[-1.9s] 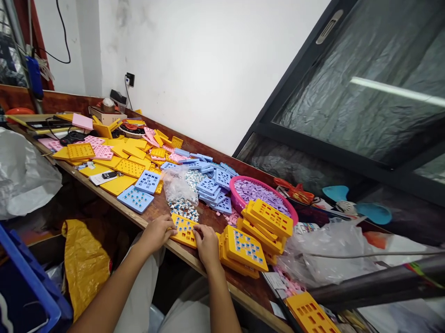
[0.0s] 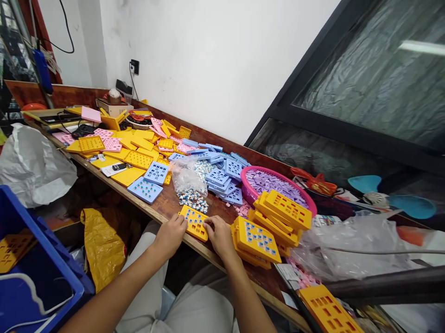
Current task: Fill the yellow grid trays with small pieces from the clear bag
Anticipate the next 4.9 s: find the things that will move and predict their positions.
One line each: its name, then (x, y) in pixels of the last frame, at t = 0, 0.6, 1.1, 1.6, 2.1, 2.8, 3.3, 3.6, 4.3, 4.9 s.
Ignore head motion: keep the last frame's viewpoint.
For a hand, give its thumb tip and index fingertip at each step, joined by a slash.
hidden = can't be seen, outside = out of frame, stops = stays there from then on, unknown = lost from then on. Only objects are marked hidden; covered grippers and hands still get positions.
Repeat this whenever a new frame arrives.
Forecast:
left hand: (185, 227)/(187, 227) (186, 222)/(189, 225) (187, 222)/(188, 224) (186, 221)/(187, 222) (181, 202)/(181, 204) (196, 224)/(194, 224) (198, 227)/(197, 227) (197, 227)/(197, 227) (198, 239)/(202, 236) (181, 202)/(187, 201)
right hand: (207, 223)/(203, 224) (208, 223)/(205, 225) (207, 224)/(204, 226) (197, 234)/(202, 223) (201, 207)/(197, 204) (200, 204)/(200, 205) (204, 224)/(203, 222) (203, 225)/(200, 225) (204, 225)/(199, 226) (195, 236)/(195, 229)

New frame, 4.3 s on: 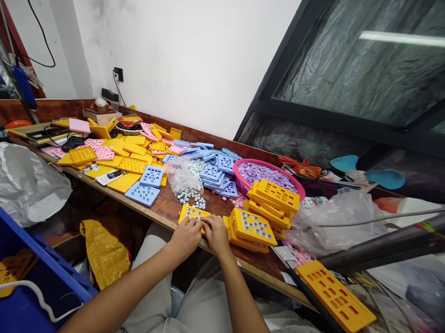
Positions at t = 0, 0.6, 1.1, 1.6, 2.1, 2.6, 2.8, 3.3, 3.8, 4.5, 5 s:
left hand: (199, 234)/(203, 231) (179, 202)/(184, 201) (178, 201)/(180, 200) (180, 198)/(180, 198) (202, 236)/(199, 228) (200, 229)/(202, 229) (200, 228)/(202, 228) (201, 228)/(201, 229) (199, 238)/(204, 236) (182, 206)/(188, 201) (191, 228)/(195, 202)
right hand: (203, 221)/(199, 222) (196, 232)/(195, 226) (194, 201)/(192, 201) (189, 201)/(187, 200) (206, 230)/(202, 231) (207, 230)/(202, 230) (207, 229)/(203, 229) (204, 237)/(201, 230) (208, 235)/(205, 225) (204, 211)/(202, 205) (193, 235)/(204, 210)

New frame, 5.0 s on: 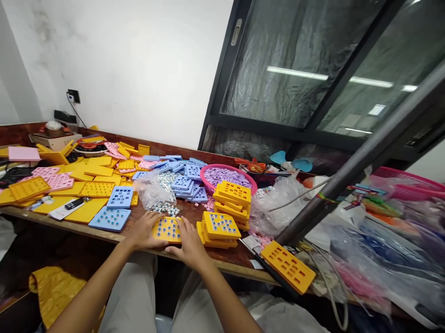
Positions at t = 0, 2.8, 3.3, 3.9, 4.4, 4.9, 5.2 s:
yellow grid tray: (235, 191) (235, 191) (235, 191) (232, 195) (235, 191) (244, 187) (206, 224)
white woven sack: (278, 314) hidden hidden (265, 326) (252, 312) (252, 312) hidden

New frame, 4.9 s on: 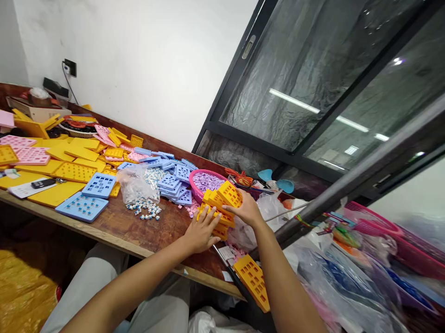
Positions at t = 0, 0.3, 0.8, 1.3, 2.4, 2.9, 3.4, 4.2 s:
yellow grid tray: (230, 194) (186, 225) (165, 238) (165, 238) (165, 240) (167, 238) (160, 234) (162, 237)
left hand: (221, 239)/(222, 215) (152, 210)/(154, 204) (143, 217)/(146, 214) (150, 218)/(149, 218) (160, 224)/(163, 225) (167, 240)/(167, 227) (157, 232)/(162, 223) (147, 218)/(148, 218)
right hand: (223, 205)/(235, 188) (182, 246)/(187, 211) (162, 216)/(159, 213) (167, 216)/(164, 214) (164, 225)/(162, 227) (164, 224)/(163, 225) (161, 237)/(161, 239) (165, 221)/(165, 220)

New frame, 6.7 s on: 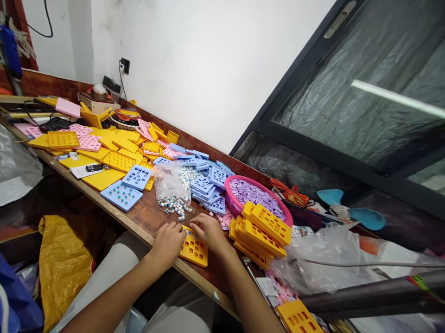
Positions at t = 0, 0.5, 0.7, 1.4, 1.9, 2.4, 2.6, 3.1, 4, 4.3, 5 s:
left hand: (184, 235)/(185, 238) (192, 244)/(188, 244) (196, 251)/(193, 248) (181, 219)/(183, 220) (188, 239)/(187, 239) (186, 239)/(186, 242) (188, 240)/(187, 242) (187, 239)/(185, 243) (193, 257)/(188, 249) (182, 236)/(179, 240) (166, 212)/(168, 212)
right hand: (192, 224)/(190, 224) (196, 222)/(194, 219) (207, 232)/(204, 227) (209, 236)/(205, 233) (204, 246)/(204, 244) (206, 241)/(202, 239) (204, 246)/(204, 240) (204, 246)/(202, 243) (202, 241)/(198, 243) (198, 257)/(194, 247) (185, 214)/(184, 213)

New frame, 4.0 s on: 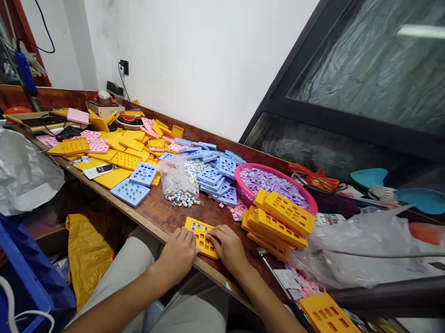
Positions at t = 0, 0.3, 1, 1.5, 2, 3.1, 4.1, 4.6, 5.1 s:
yellow grid tray: (202, 238) (198, 237) (199, 238) (199, 238) (202, 237) (201, 238) (194, 232) stops
left hand: (200, 248)/(195, 240) (188, 227)/(186, 231) (173, 205)/(175, 205) (180, 217)/(188, 215) (197, 234)/(203, 235) (198, 235)/(198, 237) (180, 204)/(180, 205) (179, 204)/(182, 203) (190, 231)/(189, 233)
right hand: (209, 232)/(206, 235) (205, 248)/(202, 238) (192, 206)/(191, 205) (219, 221)/(220, 224) (210, 238)/(212, 236) (212, 236)/(213, 238) (199, 214)/(196, 213) (184, 204)/(183, 204) (202, 229)/(196, 226)

